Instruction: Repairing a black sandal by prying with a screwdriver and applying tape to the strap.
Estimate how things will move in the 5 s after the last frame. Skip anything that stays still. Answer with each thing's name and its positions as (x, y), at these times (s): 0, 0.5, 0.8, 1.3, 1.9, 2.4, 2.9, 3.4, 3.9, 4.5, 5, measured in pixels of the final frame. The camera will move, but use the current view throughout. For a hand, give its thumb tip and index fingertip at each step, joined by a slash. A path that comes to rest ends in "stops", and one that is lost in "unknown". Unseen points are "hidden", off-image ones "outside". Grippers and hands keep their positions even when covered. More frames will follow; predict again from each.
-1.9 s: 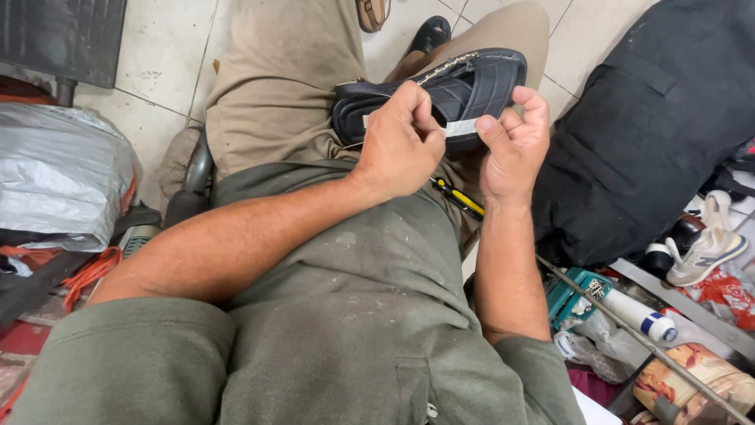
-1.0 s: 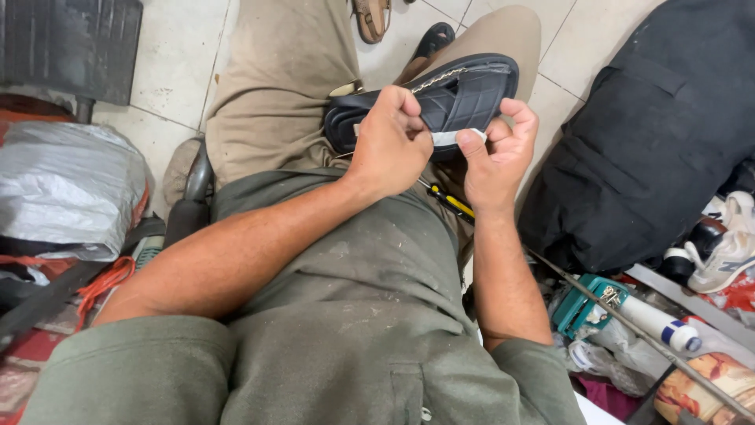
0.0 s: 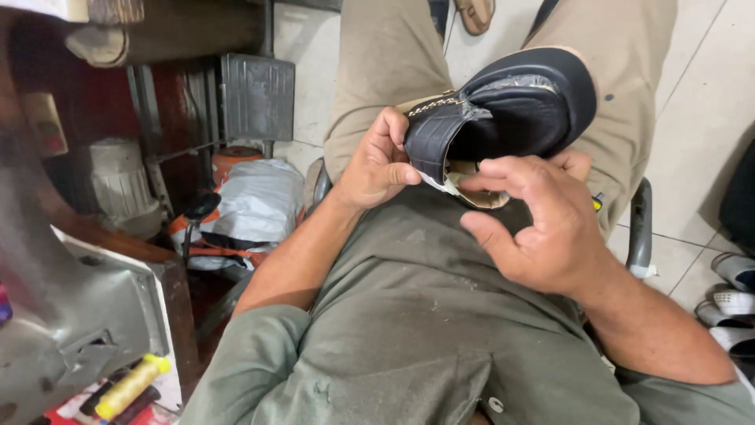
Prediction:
black sandal with gold chain: (495, 118) (545, 72) (522, 96) (534, 68) (504, 97) (503, 110) (503, 77) (481, 28) (495, 29) (486, 13) (477, 15)
yellow and black screwdriver: (537, 178) (537, 178) (537, 178) (537, 178) (537, 178) (537, 178) (537, 178) (620, 194) (588, 134) (571, 96) (567, 67)
left hand: (417, 178)/(397, 142) (464, 100)/(436, 26) (460, 81)/(518, 79) (538, 112)/outside (556, 44)/outside (548, 86)/(589, 20) (510, 12)/(491, 9) (432, 9)/outside (444, 21)/outside (442, 11)/outside outside
right hand: (464, 213)/(489, 165) (599, 79)/(646, 41) (630, 106)/(670, 70) (544, 75)/outside (573, 59)/(582, 34) (572, 72)/(575, 104) (567, 135)/(614, 101) (642, 222)/(644, 198) (609, 158)/(609, 140) (612, 147)/(597, 101) (614, 109)/(582, 79)

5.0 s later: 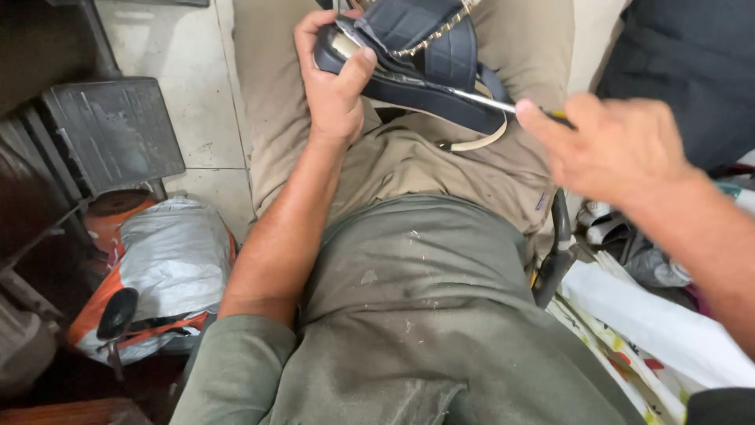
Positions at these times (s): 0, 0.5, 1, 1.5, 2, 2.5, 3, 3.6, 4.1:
black sandal with gold chain: (415, 65) (412, 52) (408, 47) (413, 32) (405, 64) (447, 104) (445, 92) (448, 116) (435, 99)
yellow and black screwdriver: (510, 109) (497, 103) (483, 116) (489, 50) (472, 141) (486, 164) (516, 127) (484, 187) (503, 155)
left hand: (370, 50)/(331, 20) (366, 44)/(327, 13) (367, 39)/(328, 3) (372, 45)/(334, 8) (377, 71)/(302, 2) (450, 87)/(414, 15) (439, 76)/(419, 15) (440, 110)/(395, 30) (436, 102)/(374, 19)
right hand: (551, 139)/(521, 114) (527, 135)/(503, 110) (490, 136)/(480, 112) (512, 82)/(486, 73) (477, 158)/(470, 124) (485, 197)/(474, 154) (509, 149)/(485, 122) (461, 217)/(463, 174) (482, 164)/(464, 132)

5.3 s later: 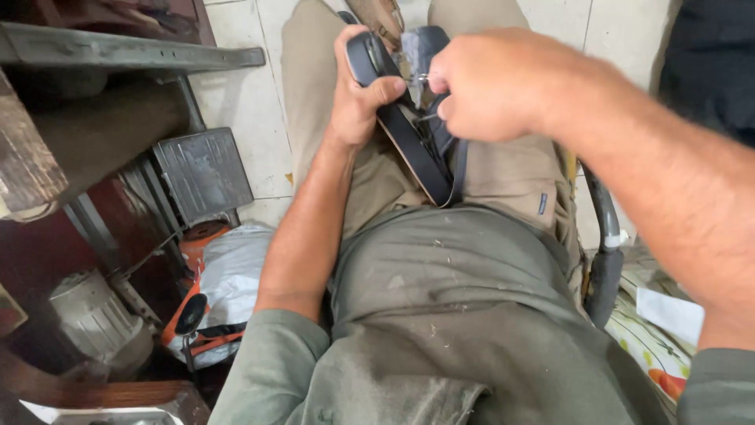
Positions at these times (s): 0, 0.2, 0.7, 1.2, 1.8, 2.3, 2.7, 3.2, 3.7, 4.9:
black sandal with gold chain: (410, 116) (412, 120) (384, 106) (397, 84) (381, 69) (387, 71) stops
yellow and black screwdriver: (432, 116) (462, 96) (471, 184) (481, 136) (472, 95) (485, 127) (487, 119) (496, 124) (502, 139) (476, 138)
left hand: (402, 84)/(365, 30) (396, 91)/(365, 35) (353, 104)/(301, 63) (371, 94)/(315, 61) (360, 90)/(305, 54) (359, 81)/(304, 54) (364, 81)/(309, 46) (355, 77)/(303, 46) (354, 76)/(311, 45) (353, 63)/(306, 36)
right hand: (450, 110)/(455, 111) (480, 81)/(480, 87) (498, 228)/(487, 190) (520, 178)/(500, 144) (503, 112)/(481, 97) (514, 156)/(494, 130) (511, 132)/(490, 117) (511, 139)/(500, 112) (512, 156)/(511, 130) (490, 146)/(487, 125)

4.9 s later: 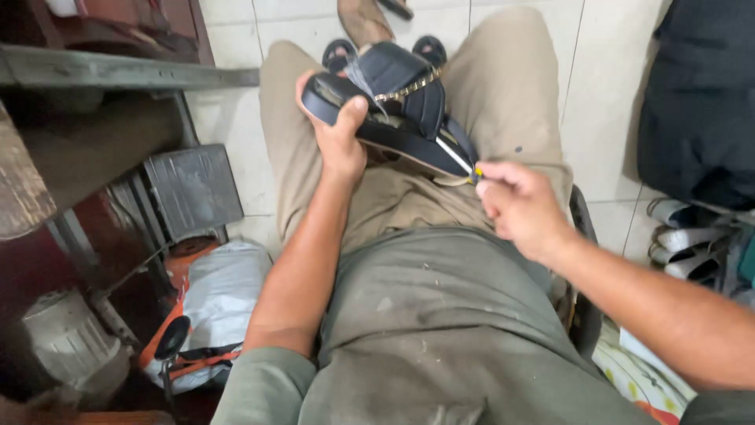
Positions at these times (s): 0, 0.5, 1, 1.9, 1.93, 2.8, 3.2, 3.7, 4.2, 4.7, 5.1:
black sandal with gold chain: (392, 106) (395, 116) (395, 115) (390, 118) (392, 117) (391, 116) (396, 110) (352, 92) (454, 177) (404, 155) (388, 145)
yellow and black screwdriver: (472, 172) (481, 139) (468, 170) (463, 108) (462, 106) (472, 175) (477, 157) (525, 178) (586, 204) (504, 201) (454, 181)
left hand: (357, 98)/(312, 70) (362, 103)/(320, 78) (365, 97)/(318, 69) (360, 102)/(317, 73) (358, 102)/(317, 73) (364, 99)/(319, 67) (374, 97)/(324, 72) (356, 99)/(323, 70) (517, 167)/(518, 89) (346, 188)/(352, 152) (346, 172)/(351, 143)
right hand: (485, 181)/(482, 160) (513, 150)/(484, 142) (481, 179)/(481, 161) (509, 93)/(471, 108) (502, 92)/(470, 107) (484, 180)/(482, 161) (490, 162)/(485, 149) (415, 152)/(428, 159) (574, 224)/(585, 200) (512, 216)/(513, 186) (466, 188)/(461, 172)

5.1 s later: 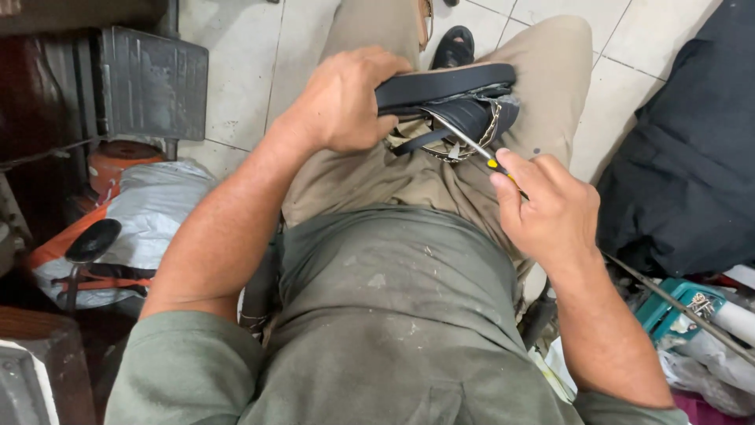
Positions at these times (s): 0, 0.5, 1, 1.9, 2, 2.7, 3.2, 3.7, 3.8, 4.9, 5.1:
yellow and black screwdriver: (492, 161) (488, 129) (468, 151) (484, 136) (482, 136) (481, 145) (454, 152) (467, 133) (468, 124) (445, 163) (477, 232)
left hand: (388, 113)/(403, 84) (397, 131)/(408, 88) (385, 120)/(395, 88) (402, 118)/(392, 85) (400, 119)/(395, 94) stops
right hand: (501, 171)/(502, 154) (514, 130)/(502, 120) (476, 164)/(471, 145) (508, 150)/(503, 133) (509, 151)/(503, 132) (482, 163)/(481, 141) (457, 164)/(458, 149) (491, 155)/(487, 119) (495, 154)/(482, 115) (447, 178)/(448, 163) (482, 234)/(489, 214)

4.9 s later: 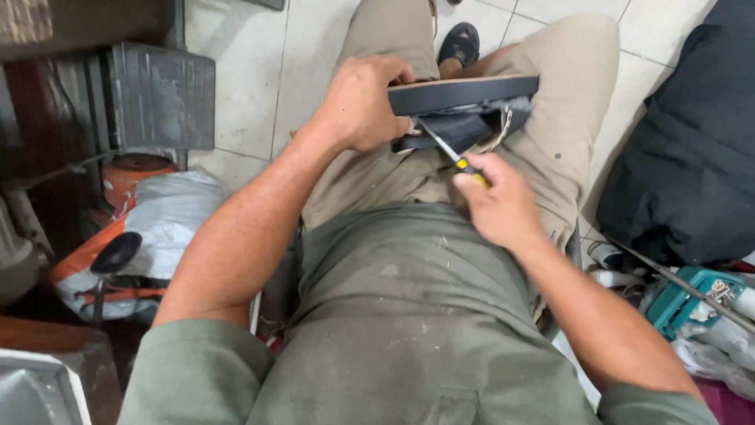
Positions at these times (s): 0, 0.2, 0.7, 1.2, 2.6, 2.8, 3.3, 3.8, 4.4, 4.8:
black sandal with gold chain: (458, 104) (462, 100) (461, 107) (473, 145) (467, 149) (446, 130) (453, 110) (472, 110) (485, 116) (498, 109)
yellow and black screwdriver: (460, 163) (497, 233) (515, 235) (539, 238) stops
left hand: (404, 119)/(405, 86) (409, 120)/(411, 92) (419, 160)/(415, 120) (543, 104)/(493, 34) (482, 119)/(475, 72) (479, 110)/(473, 80) (469, 81)/(465, 56) (493, 104)/(494, 67) (464, 66)/(469, 65) (425, 70)/(404, 34)
right hand: (462, 177)/(463, 162) (501, 232)/(507, 211) (446, 149)/(475, 129) (481, 172)/(501, 153) (462, 221)/(488, 232) (496, 222)/(507, 228) (503, 198)/(523, 173) (515, 170)/(520, 156) (490, 161)/(522, 88) (484, 148)/(540, 83)

